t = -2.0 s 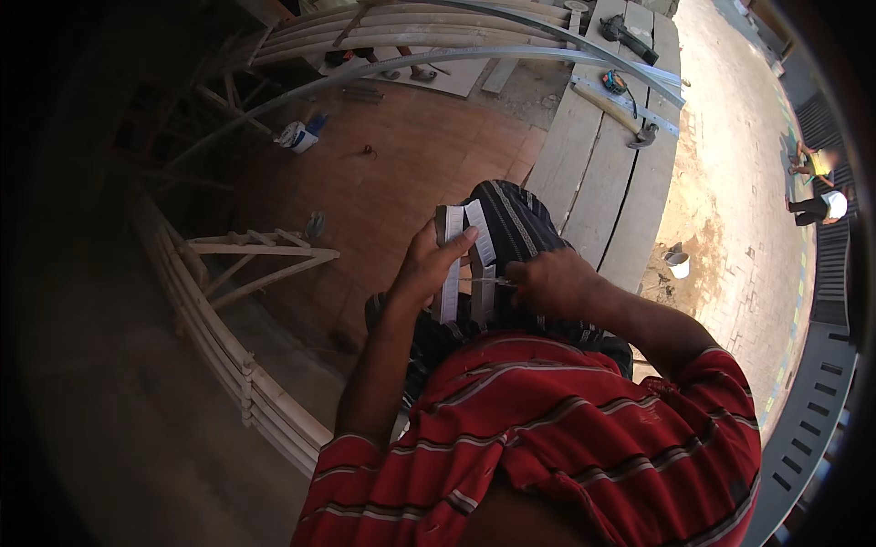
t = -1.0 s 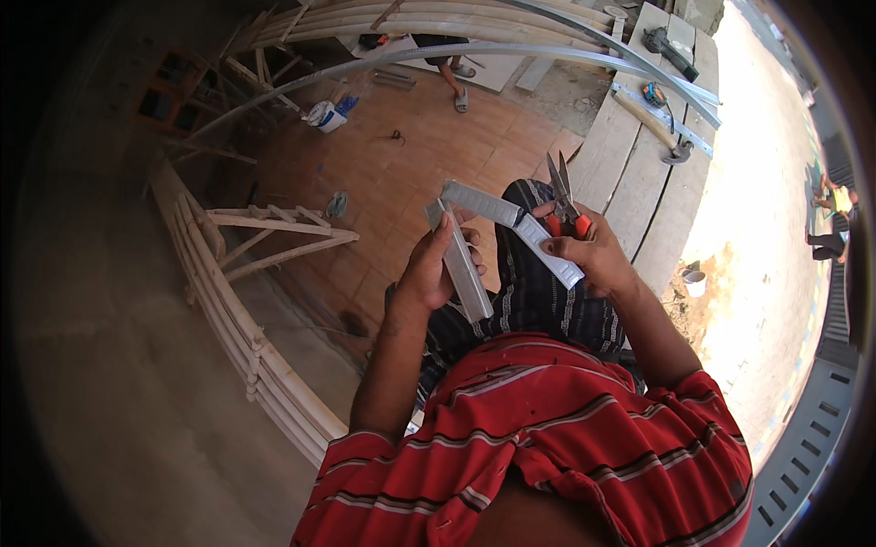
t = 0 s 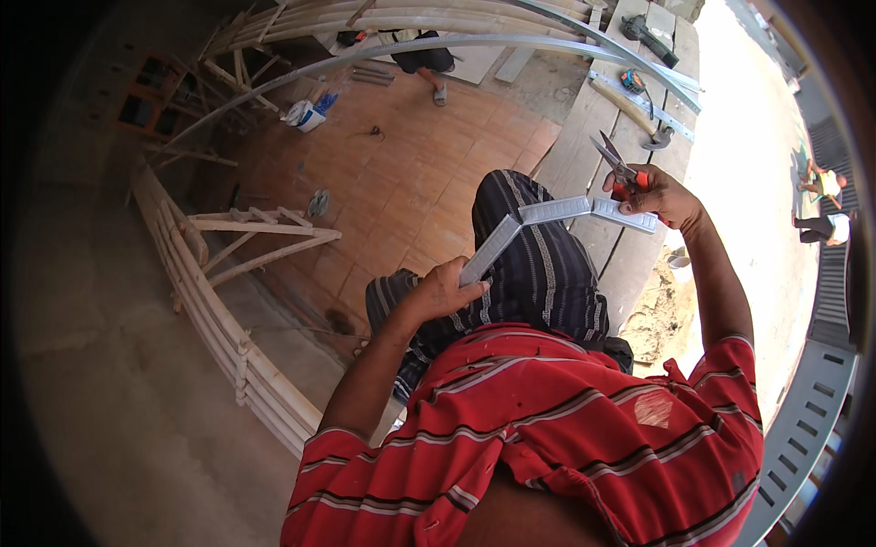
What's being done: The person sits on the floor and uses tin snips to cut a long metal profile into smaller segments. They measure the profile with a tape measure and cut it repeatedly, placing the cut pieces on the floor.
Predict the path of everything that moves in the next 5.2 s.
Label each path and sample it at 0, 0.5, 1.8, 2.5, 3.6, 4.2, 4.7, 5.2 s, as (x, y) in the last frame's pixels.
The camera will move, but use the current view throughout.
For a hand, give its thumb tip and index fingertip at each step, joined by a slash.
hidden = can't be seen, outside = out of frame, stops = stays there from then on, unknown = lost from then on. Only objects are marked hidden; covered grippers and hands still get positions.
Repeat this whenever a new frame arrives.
notched silver metal profile: (550, 212) (484, 152) (423, 291) (373, 295) (372, 299) (381, 297) stops
red-handled tin snips: (624, 172) (593, 226) (516, 206) (467, 255) stops
left hand: (486, 289)/(478, 279) (476, 249)/(484, 257) (485, 281)/(465, 259) (435, 256)/(412, 253) (421, 255)/(402, 253) (420, 252)/(404, 247) stops
right hand: (624, 213)/(611, 192) (574, 254)/(576, 240) (500, 235)/(502, 229) (469, 269)/(477, 259) (453, 270)/(464, 261) (459, 266)/(467, 263) stops

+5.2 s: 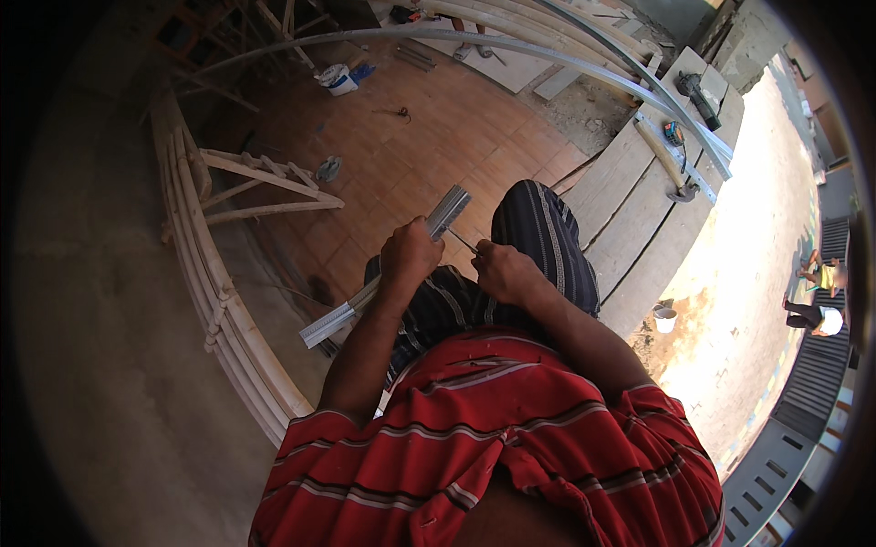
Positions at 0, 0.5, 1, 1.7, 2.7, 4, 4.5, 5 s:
notched silver metal profile: (389, 273) (392, 272) (386, 273) (407, 274) (447, 235) (447, 234) stops
red-handled tin snips: (476, 252) (476, 248) (475, 248) (482, 252) (494, 250) stops
left hand: (439, 241)/(424, 232) (440, 238)/(425, 229) (434, 241)/(420, 232) (448, 245)/(437, 242) (457, 244)/(444, 238) (457, 245)/(446, 238) (460, 246)/(450, 241) (463, 245)/(458, 244)
right hand: (476, 264)/(484, 259) (478, 262)/(487, 256) (479, 261)/(488, 255) (489, 272)/(492, 258) (492, 264)/(506, 259) (496, 265)/(503, 259) (502, 268)/(511, 260) (502, 268)/(512, 257)

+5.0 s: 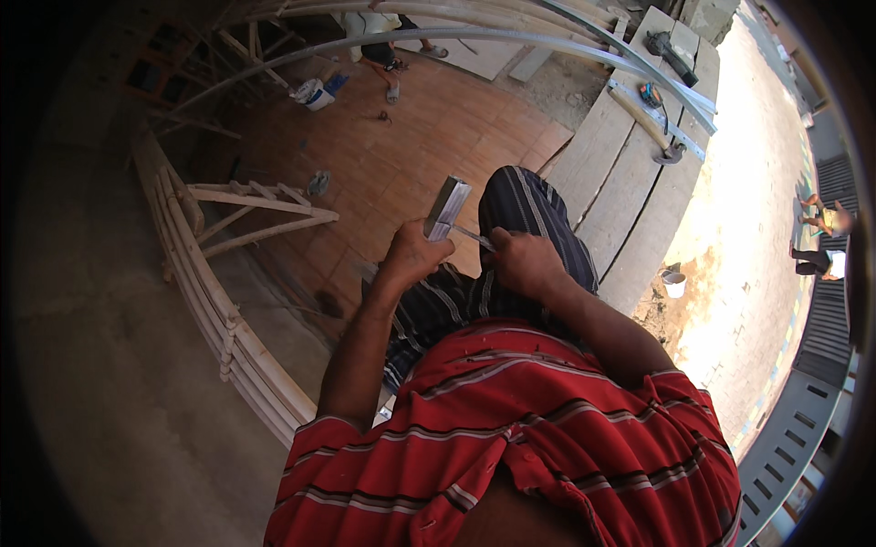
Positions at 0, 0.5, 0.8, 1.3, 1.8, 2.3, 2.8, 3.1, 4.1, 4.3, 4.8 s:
notched silver metal profile: (435, 228) (442, 210) (426, 182) (436, 200) (438, 204) (440, 206) (426, 187) (370, 240) (363, 255) (360, 258) (443, 287)
red-handled tin snips: (485, 242) (484, 226) (496, 227) (488, 220) (490, 224) (492, 228) (508, 223) (491, 233) (475, 256) (477, 254) (502, 233)
left hand: (448, 242)/(445, 241) (452, 219)/(431, 210) (437, 195)/(416, 193) (459, 215)/(442, 217) (452, 214)/(437, 217) (452, 216)/(439, 217) (440, 193)/(417, 176) (448, 214)/(422, 194) (424, 235)/(424, 233) (425, 248)/(416, 238) (462, 305)/(452, 282)
right hand: (492, 259)/(500, 246) (490, 253)/(499, 238) (502, 245)/(512, 231) (487, 232)/(498, 223) (488, 232)/(499, 225) (494, 238)/(504, 231) (514, 245)/(518, 237) (486, 249)/(491, 249) (468, 270)/(479, 274) (473, 276)/(479, 272) (484, 276)/(481, 246)

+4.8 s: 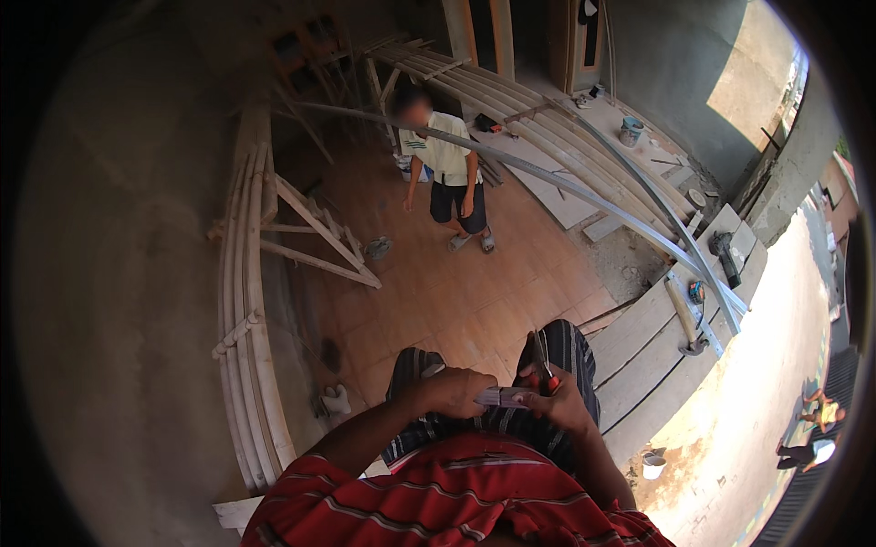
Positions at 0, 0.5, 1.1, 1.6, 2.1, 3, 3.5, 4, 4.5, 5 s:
notched silver metal profile: (479, 395) (466, 412) (486, 429) (495, 414) (492, 401) (474, 337) (497, 343) (517, 295) (519, 286) (569, 349)
red-handled tin snips: (546, 372) (536, 400) (534, 408) (565, 384) (556, 368) (512, 362) (524, 359) (573, 328) (591, 335) (609, 352)
short silver metal offcut: (516, 398) (508, 428) (509, 435) (535, 418) (536, 400) (512, 315) (536, 326) (565, 270) (533, 275) (519, 277)
left hand: (486, 415)/(485, 394) (492, 435)/(480, 420) (492, 445)/(480, 425) (506, 430)/(503, 409) (501, 421)/(506, 396) (475, 343)/(464, 329) (496, 351)/(490, 333) (527, 307)/(514, 289) (451, 255)/(476, 260) (506, 341)/(487, 309)
right hand: (519, 399)/(524, 376) (513, 432)/(517, 413) (512, 440)/(512, 421) (541, 415)/(536, 397) (545, 393)/(530, 381) (501, 371)/(511, 361) (512, 363)/(525, 360) (548, 342)/(561, 341) (583, 329)/(572, 319) (607, 336)/(602, 333)

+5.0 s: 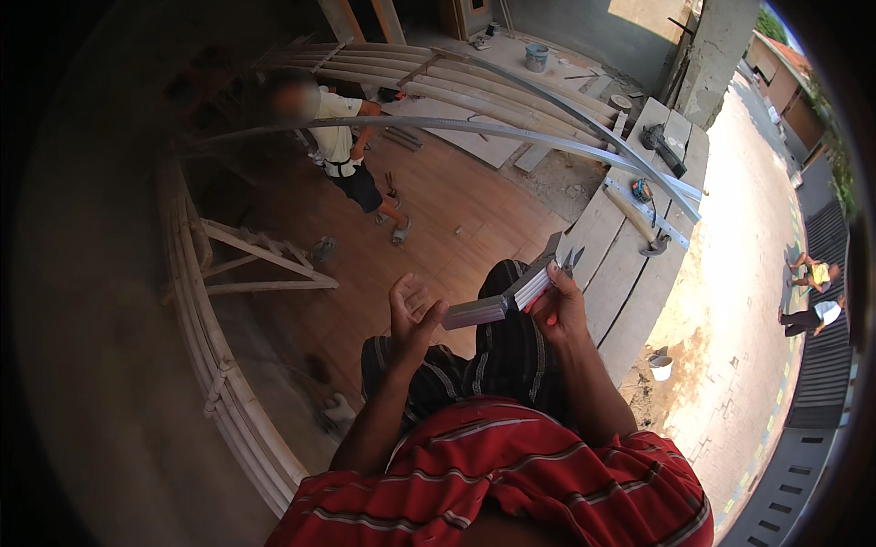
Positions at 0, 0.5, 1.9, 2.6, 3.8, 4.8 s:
notched silver metal profile: (517, 290) (540, 277) (555, 334) (543, 358) (563, 311) (547, 285)
red-handled tin snips: (561, 280) (576, 306) (574, 365) (577, 384) (610, 286) (593, 322)
left hand: (445, 304)/(420, 277) (525, 322)/(511, 306) (551, 371)/(583, 310) (539, 380)/(575, 330) (519, 318)/(516, 306) (523, 339)/(527, 317)
right hand: (553, 265)/(547, 263) (558, 325)/(560, 314) (559, 392)/(565, 382) (563, 419)/(561, 402) (597, 277)/(584, 291) (577, 338)/(575, 326)

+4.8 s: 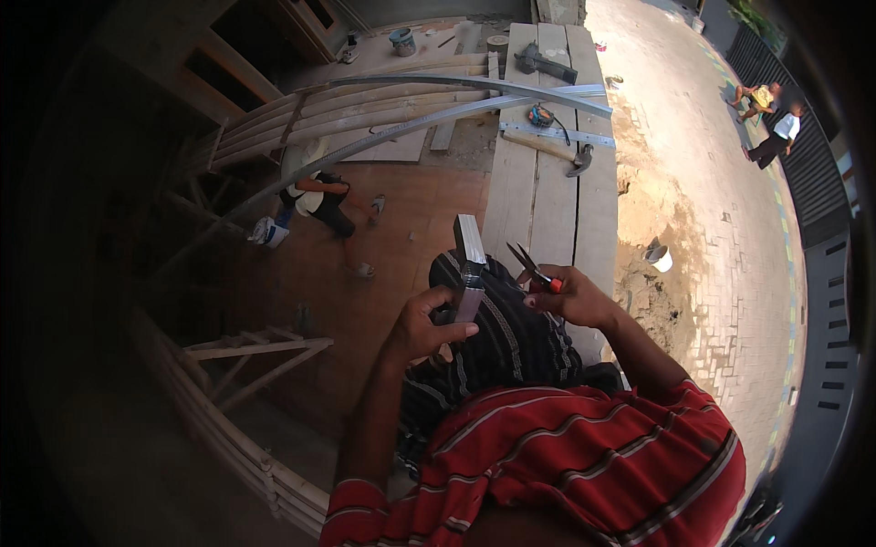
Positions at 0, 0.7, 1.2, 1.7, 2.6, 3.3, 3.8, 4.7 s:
notched silver metal profile: (471, 268) (503, 280) (506, 267) (518, 238) (509, 251) stops
red-handled tin snips: (538, 276) (533, 303) (532, 290) (544, 253) (530, 266) stops
left hand: (474, 331)/(469, 307) (491, 333)/(493, 315) (490, 311)/(494, 294) (507, 253)/(509, 242) (497, 268)/(497, 261) (495, 267)/(496, 262) (494, 268)/(502, 256) (499, 268)/(506, 257)
right hand: (529, 300)/(524, 288) (534, 320)/(535, 316) (529, 314)/(533, 306) (536, 272)/(547, 270) (531, 285)/(533, 281) (517, 286)/(532, 283) (522, 288)/(534, 287) (524, 288)/(527, 283)

